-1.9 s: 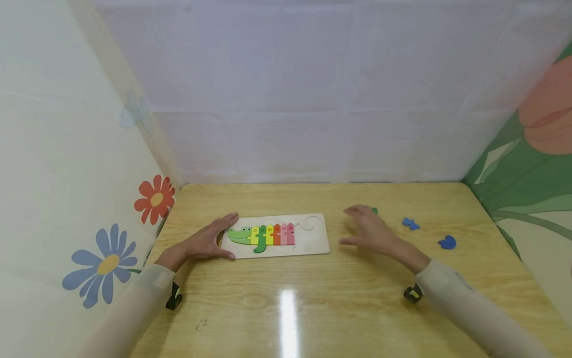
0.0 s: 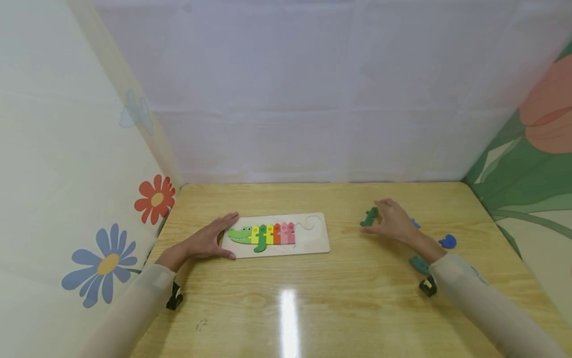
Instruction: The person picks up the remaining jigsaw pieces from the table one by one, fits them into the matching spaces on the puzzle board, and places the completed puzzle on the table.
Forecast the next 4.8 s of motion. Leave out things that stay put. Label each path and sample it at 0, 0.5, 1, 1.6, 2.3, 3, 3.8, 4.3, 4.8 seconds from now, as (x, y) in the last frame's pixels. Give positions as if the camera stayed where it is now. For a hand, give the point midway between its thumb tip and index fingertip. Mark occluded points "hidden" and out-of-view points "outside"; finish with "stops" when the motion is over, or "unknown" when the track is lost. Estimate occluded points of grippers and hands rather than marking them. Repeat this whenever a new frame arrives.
dark green leg-shaped puzzle piece: (370, 217) (369, 217) (370, 218) (370, 217) (370, 216) (370, 218) (362, 219) (357, 220) (349, 222)
right hand: (359, 216) (360, 217) (360, 217) (359, 217) (358, 219) (359, 220) (351, 220) (347, 221) (338, 223)

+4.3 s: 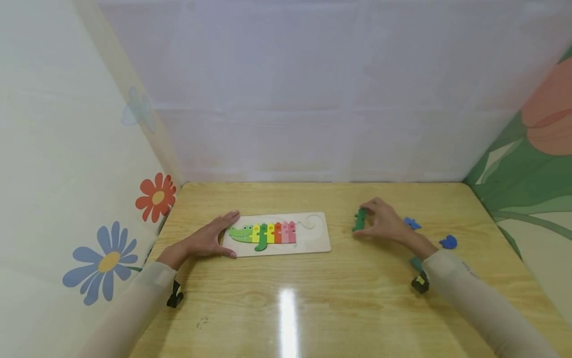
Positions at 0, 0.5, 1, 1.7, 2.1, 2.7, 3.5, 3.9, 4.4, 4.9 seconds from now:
dark green leg-shaped puzzle piece: (359, 220) (351, 221) (342, 224) (329, 227) (322, 229) (315, 233) (306, 235) (305, 235) (302, 234) (300, 235)
right hand: (348, 221) (339, 222) (330, 226) (316, 228) (310, 230) (301, 234) (293, 236) (291, 236) stops

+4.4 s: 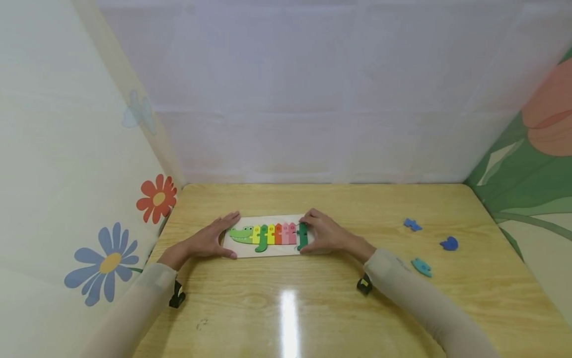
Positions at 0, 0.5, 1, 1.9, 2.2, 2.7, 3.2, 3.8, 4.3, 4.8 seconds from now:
right hand: (290, 238) (288, 238) (287, 238) (286, 237) (286, 237) (286, 237) (286, 236) (293, 233) (304, 230) (316, 229)

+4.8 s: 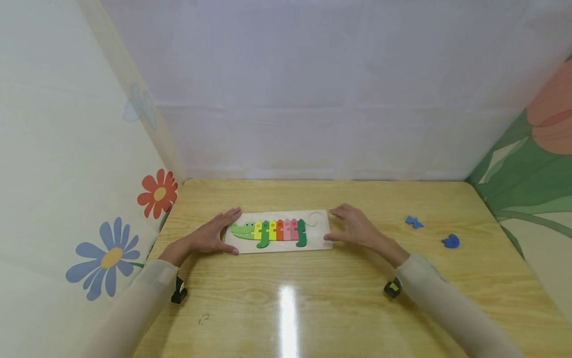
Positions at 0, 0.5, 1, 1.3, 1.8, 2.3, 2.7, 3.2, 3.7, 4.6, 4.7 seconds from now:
right hand: (317, 225) (329, 226) (341, 227) (349, 226) (360, 227) (370, 228) (377, 227) (389, 227) (396, 228) (402, 227) (402, 226)

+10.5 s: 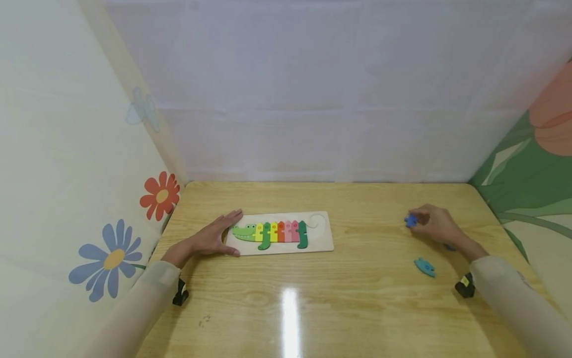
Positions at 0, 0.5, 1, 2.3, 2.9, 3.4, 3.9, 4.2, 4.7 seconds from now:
small blue puzzle piece with tab: (411, 221) (409, 219) (402, 218) (380, 219) (369, 222) (359, 222) (349, 224) (344, 223) (337, 224)
right hand: (401, 221) (399, 220) (391, 220) (369, 219) (359, 222) (349, 221) (338, 224) (333, 224) (326, 224)

